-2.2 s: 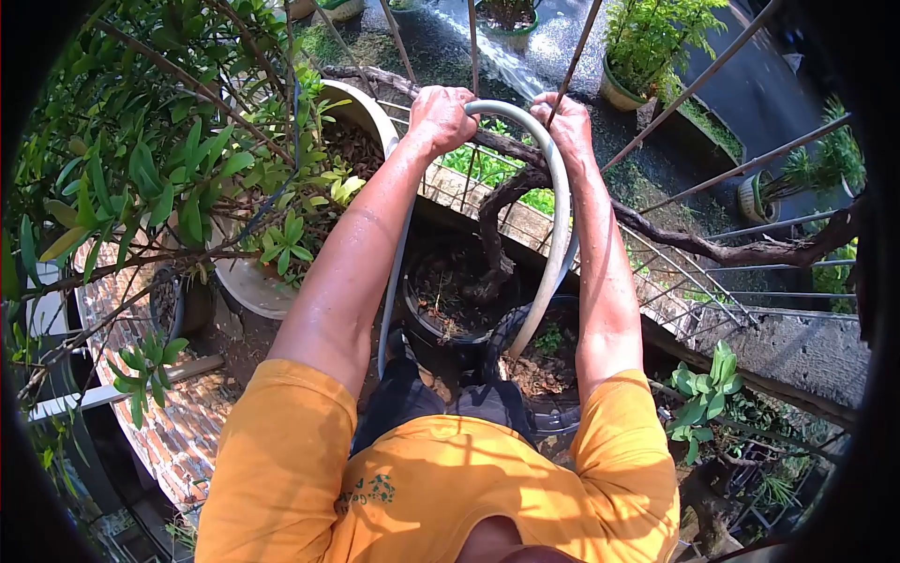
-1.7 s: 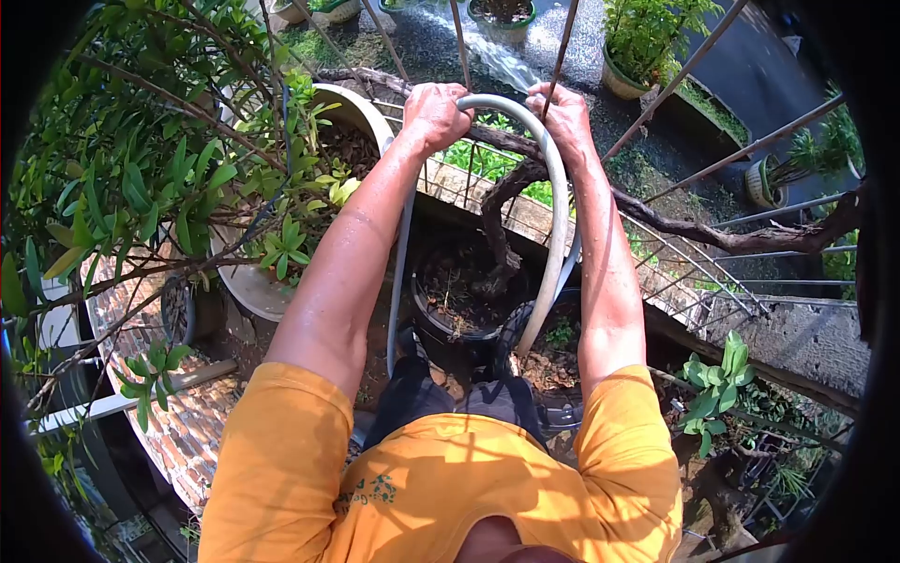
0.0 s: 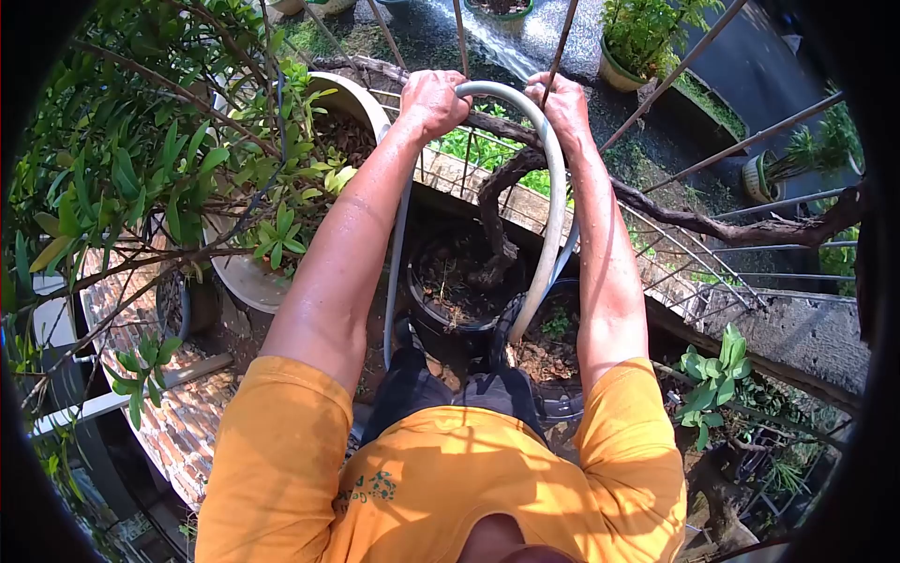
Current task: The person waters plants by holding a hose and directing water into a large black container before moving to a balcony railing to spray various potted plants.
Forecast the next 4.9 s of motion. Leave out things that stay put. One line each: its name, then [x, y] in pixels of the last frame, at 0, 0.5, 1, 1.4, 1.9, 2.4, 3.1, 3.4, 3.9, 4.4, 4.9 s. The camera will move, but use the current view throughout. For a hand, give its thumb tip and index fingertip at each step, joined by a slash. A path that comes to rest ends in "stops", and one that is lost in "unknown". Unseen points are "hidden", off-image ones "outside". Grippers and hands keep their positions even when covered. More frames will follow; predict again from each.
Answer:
grey garden hose: [558, 183] [560, 181] [558, 182] [557, 183] [556, 182] [564, 175] [565, 167] [567, 170] [563, 178] [564, 165] [558, 157]
right hand: [528, 91]/[528, 85] [529, 91]/[527, 85] [528, 91]/[528, 85] [528, 90]/[529, 84] [528, 89]/[528, 85] [556, 64]/[551, 54] [527, 32]/[527, 23] [521, 38]/[521, 29] [518, 49]/[517, 41] stops

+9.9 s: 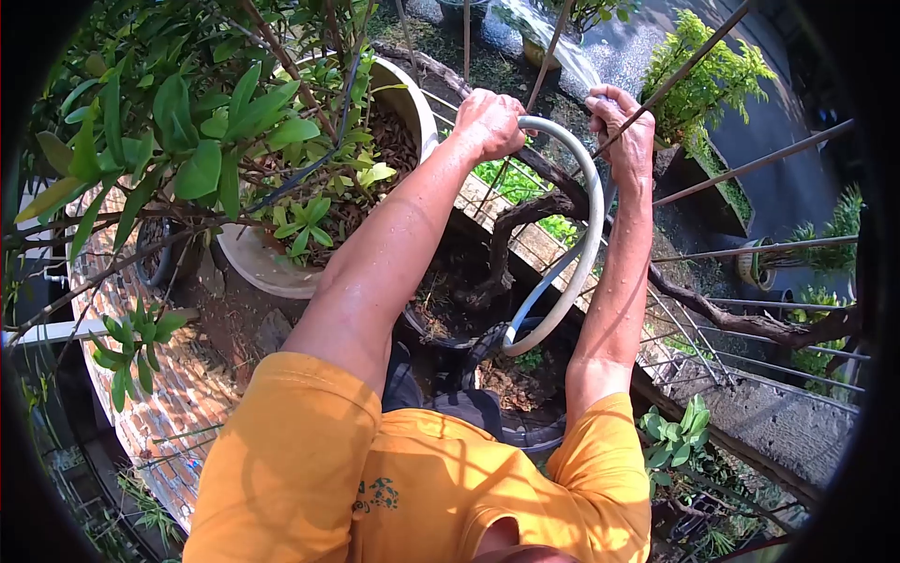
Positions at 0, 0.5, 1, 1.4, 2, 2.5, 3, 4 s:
grey garden hose: [596, 200] [599, 206] [599, 202] [597, 200] [599, 204] [599, 207] [597, 210] [563, 208]
right hand: [593, 100]/[591, 91] [595, 95]/[597, 86] [593, 96]/[596, 86] [596, 96]/[599, 87] [594, 96]/[597, 87] [595, 97]/[597, 87] [599, 102]/[602, 91] [592, 178]/[592, 174]

